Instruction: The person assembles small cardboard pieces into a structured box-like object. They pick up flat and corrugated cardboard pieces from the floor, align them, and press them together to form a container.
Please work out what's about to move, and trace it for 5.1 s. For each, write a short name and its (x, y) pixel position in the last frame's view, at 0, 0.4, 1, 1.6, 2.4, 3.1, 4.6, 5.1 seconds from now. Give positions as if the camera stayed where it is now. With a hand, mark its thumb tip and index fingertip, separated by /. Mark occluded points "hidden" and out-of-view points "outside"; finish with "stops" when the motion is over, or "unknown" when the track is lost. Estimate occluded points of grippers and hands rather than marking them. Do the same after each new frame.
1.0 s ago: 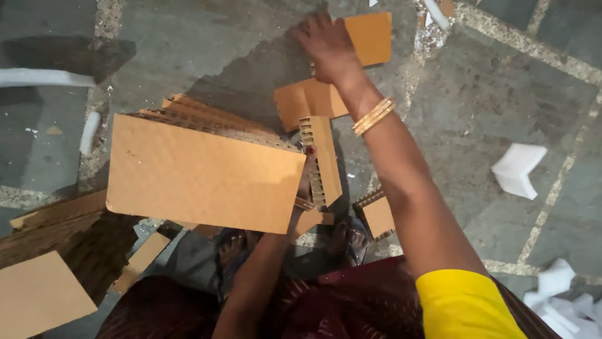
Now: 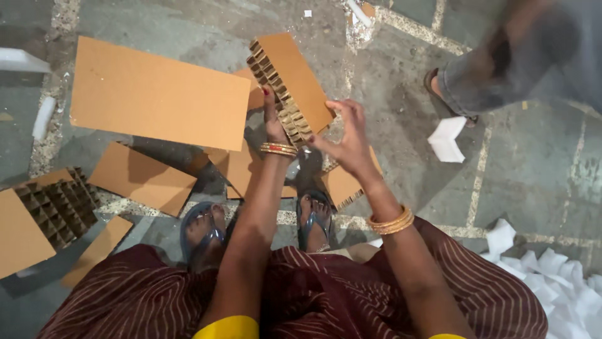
tan honeycomb cardboard piece: (274, 96) (303, 101) (308, 119) (317, 111) (318, 107) (318, 103) (308, 104) (306, 109)
glossy orange honeycomb cardboard piece: (294, 83) (320, 93) (325, 115) (333, 108) (334, 107) (335, 101) (362, 103) (373, 104)
left hand: (263, 91)/(293, 79) (303, 99)/(315, 89) (312, 109)/(315, 96) (318, 98)/(315, 87) (322, 108)/(317, 92) (321, 107)/(306, 87) (295, 106)/(303, 92) (271, 99)/(277, 99)
right hand: (314, 137)/(331, 99) (313, 102)/(332, 62) (325, 119)/(335, 88) (341, 103)/(334, 84) (345, 104)/(330, 95) (348, 102)/(330, 87) (387, 94)/(361, 88) (413, 93)/(371, 84)

